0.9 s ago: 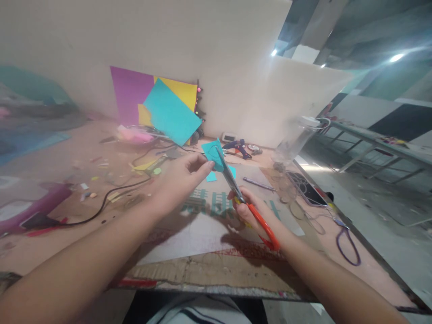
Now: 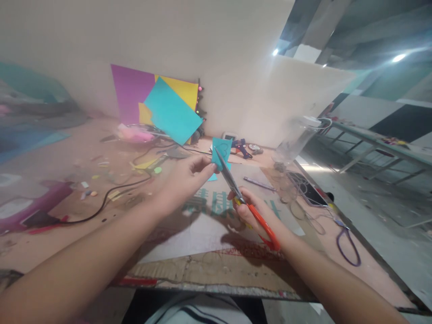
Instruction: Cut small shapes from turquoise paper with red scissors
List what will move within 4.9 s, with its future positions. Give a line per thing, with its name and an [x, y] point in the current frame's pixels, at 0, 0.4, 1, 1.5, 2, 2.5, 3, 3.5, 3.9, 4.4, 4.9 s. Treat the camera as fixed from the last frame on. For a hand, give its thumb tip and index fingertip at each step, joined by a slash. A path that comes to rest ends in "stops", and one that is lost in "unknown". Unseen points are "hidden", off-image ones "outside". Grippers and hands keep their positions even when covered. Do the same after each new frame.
turquoise paper piece with drawn outlines: [221, 152] [225, 157] [226, 156] [226, 157] [227, 157] [227, 158] [214, 162] [215, 165] [214, 164] [215, 159] [215, 159]
left hand: [218, 165]/[216, 171] [217, 170]/[217, 177] [216, 172]/[216, 178] [215, 171]/[216, 177] [215, 170]/[214, 176] [215, 166]/[213, 173] [223, 173]/[220, 181] [225, 176]/[222, 181] [225, 175]/[220, 180] [223, 171]/[220, 175] [222, 170]/[220, 174]

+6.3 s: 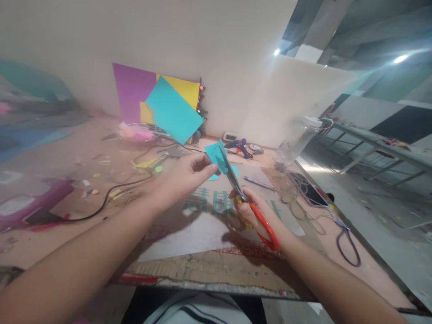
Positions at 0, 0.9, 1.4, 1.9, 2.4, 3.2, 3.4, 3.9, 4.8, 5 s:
turquoise paper piece with drawn outlines: [217, 156] [219, 154] [221, 153] [222, 152] [228, 161] [231, 161] stops
left hand: [221, 166]/[216, 172] [216, 162]/[210, 171] [217, 162]/[212, 170] [220, 166]/[213, 172] [224, 176]/[215, 180] [221, 172]/[216, 176] [221, 172]/[216, 176] [221, 173]/[215, 178] [226, 176]/[221, 179] [225, 174]/[219, 178]

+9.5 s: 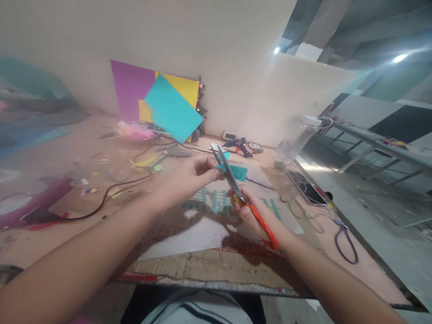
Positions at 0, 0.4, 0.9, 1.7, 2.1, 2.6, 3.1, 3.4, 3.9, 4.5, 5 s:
right hand: [241, 208]/[228, 200] [233, 209]/[228, 200] [241, 208]/[229, 202] [244, 211]/[229, 203] [240, 210]/[228, 202] [236, 208]/[228, 201] [237, 208]/[229, 202] [232, 209]/[229, 202] [237, 208]/[228, 202] [242, 209]/[227, 202] [241, 208]/[229, 202]

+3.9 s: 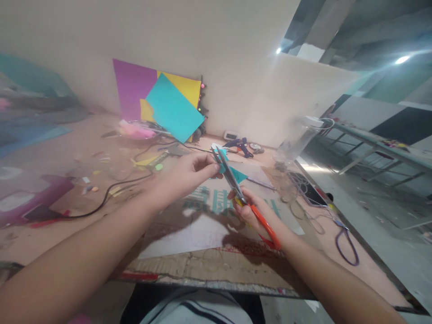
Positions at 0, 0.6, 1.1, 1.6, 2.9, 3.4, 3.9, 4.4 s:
red-handled scissors: [244, 200] [244, 199] [244, 199] [244, 199] [247, 184] [247, 184] [251, 189] [260, 186]
turquoise paper piece with drawn outlines: [234, 173] [236, 170] [236, 170] [236, 168] [224, 198] [221, 198] [228, 201] [234, 189]
small turquoise cut-out shape: hidden hidden hidden [223, 165] [183, 168] stops
left hand: [222, 168]/[216, 175] [225, 167]/[216, 176] [225, 167]/[217, 176] [225, 166]/[217, 176] [180, 159]/[183, 157] [216, 190]/[218, 192] [223, 192]/[234, 188] [229, 190]/[224, 196]
right hand: [238, 208]/[229, 202] [244, 209]/[228, 202] [242, 208]/[229, 202] [233, 205]/[230, 201] [241, 187]/[248, 183] [243, 185]/[247, 179] [236, 196]/[232, 188] [241, 190]/[246, 179]

